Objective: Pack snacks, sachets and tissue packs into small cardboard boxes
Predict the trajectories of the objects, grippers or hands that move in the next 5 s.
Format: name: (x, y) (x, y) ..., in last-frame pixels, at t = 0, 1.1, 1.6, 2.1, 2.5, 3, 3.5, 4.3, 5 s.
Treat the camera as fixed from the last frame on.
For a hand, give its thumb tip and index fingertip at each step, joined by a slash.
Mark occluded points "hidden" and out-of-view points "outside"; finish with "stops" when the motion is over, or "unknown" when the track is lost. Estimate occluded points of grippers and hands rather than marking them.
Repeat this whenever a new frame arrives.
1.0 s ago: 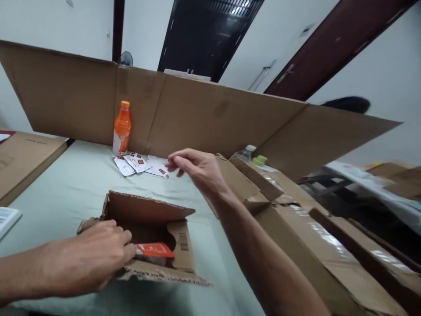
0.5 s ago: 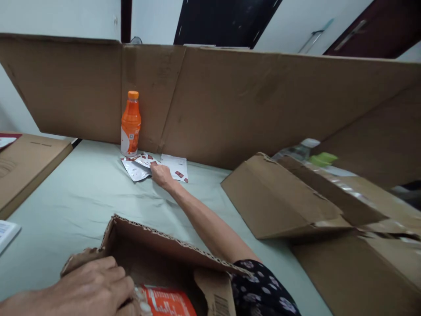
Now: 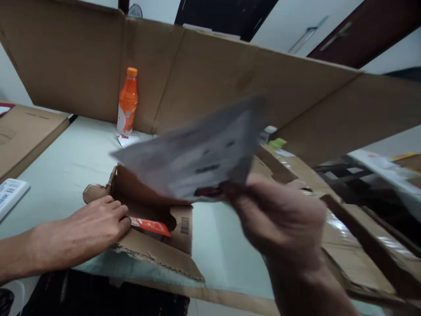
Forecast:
small cardboard box: (151, 221) hidden (146, 220) (140, 211) (148, 211) (151, 218) (148, 206) (143, 206) (150, 193)
white sachet with red squares: (194, 154) (145, 215) (145, 215) (145, 215) (145, 215) (145, 215) hidden hidden hidden
white sachet with red squares: (130, 140) (129, 143) (157, 172) (198, 177) (330, 192) (146, 214) hidden hidden hidden
right hand: (223, 185)/(213, 187) (124, 156)/(130, 145) (160, 190)/(162, 187) unknown

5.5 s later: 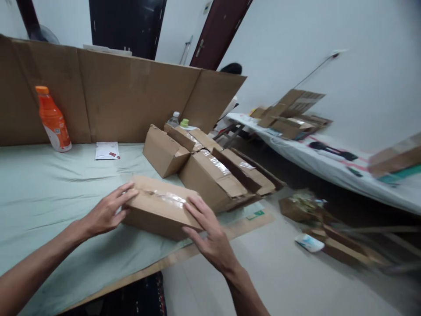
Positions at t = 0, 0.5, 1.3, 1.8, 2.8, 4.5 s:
small cardboard box: (160, 208) (192, 187) (192, 189) (192, 189) (192, 189) (105, 268)
left hand: (125, 205)/(139, 192) (178, 173)/(175, 163) (135, 229)/(137, 212) (119, 289)/(122, 260) (55, 245)/(51, 229) (69, 293)/(57, 219)
right hand: (183, 224)/(182, 202) (200, 209)/(212, 190) (212, 227)/(224, 212) (143, 244)/(141, 229) (151, 264)/(149, 244) outside/(100, 312)

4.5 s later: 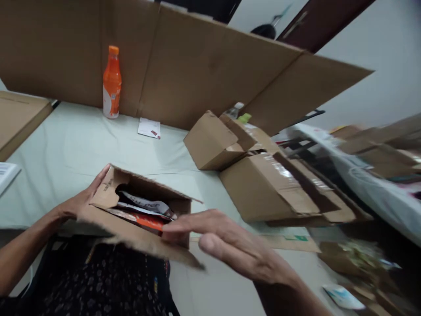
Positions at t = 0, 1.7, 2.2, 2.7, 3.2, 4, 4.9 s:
small cardboard box: (141, 215) hidden hidden hidden (19, 89) stops
small cardboard box: (212, 142) (212, 142) (211, 137) (183, 159) (155, 213) (143, 190) (62, 130)
white sachet with red squares: hidden hidden hidden (183, 147) (147, 219) (155, 103) (146, 123)
right hand: (187, 240)/(157, 233) (186, 170)/(179, 170) (229, 142)/(237, 132) (203, 172)/(196, 170) (158, 225)/(146, 196) (189, 99)/(185, 86) (160, 140)/(160, 145)

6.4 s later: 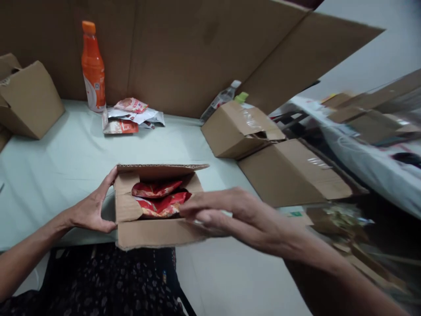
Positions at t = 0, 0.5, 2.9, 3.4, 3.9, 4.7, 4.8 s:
small cardboard box: (161, 206) (162, 196) outside (44, 102) stops
small cardboard box: (236, 130) (236, 130) (236, 130) (236, 130) (228, 131) (196, 207) (196, 202)
red snack bag: (161, 205) (162, 205) (146, 136) (152, 129) stops
left hand: (120, 227)/(117, 166) (118, 224)/(116, 166) (14, 148)/outside unknown
right hand: (187, 215)/(172, 215) (170, 213)/(148, 194) (157, 145)/(156, 143) (213, 135)/(215, 128) (228, 124)/(226, 128) (217, 212)/(189, 195) (204, 212)/(182, 186)

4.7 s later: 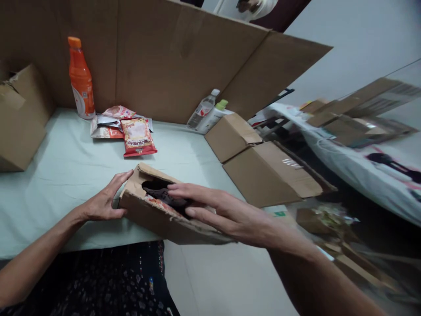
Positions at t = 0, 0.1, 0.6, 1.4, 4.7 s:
small cardboard box: (171, 209) (172, 204) (174, 209) (143, 209) (1, 127)
small cardboard box: (273, 174) (273, 174) (273, 174) (273, 174) (207, 187)
red snack bag: (161, 205) (161, 205) (161, 205) (165, 176) (115, 124)
left hand: (129, 211)/(134, 169) (128, 213)/(135, 174) (134, 219)/(138, 165) (111, 231)/(107, 175) (111, 211)/(102, 173)
right hand: (187, 212)/(164, 197) (179, 213)/(161, 189) (174, 209)/(158, 191) (189, 177)/(188, 183) (236, 195)/(230, 194)

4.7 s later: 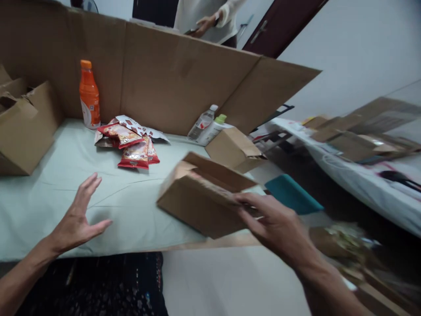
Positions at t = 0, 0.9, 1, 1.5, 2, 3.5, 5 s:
small cardboard box: (204, 197) (148, 223) (149, 220) (131, 226) (126, 207) (109, 172) (109, 172)
small cardboard box: (234, 149) (234, 149) (234, 149) (234, 149) (234, 149) (218, 192) (216, 226)
clear multicolored snack bag: hidden hidden (138, 112) (103, 156) (92, 133) stops
left hand: (110, 216)/(103, 179) (117, 267)/(107, 194) (116, 272)/(107, 196) (93, 272)/(78, 204) (92, 232)/(79, 185) unknown

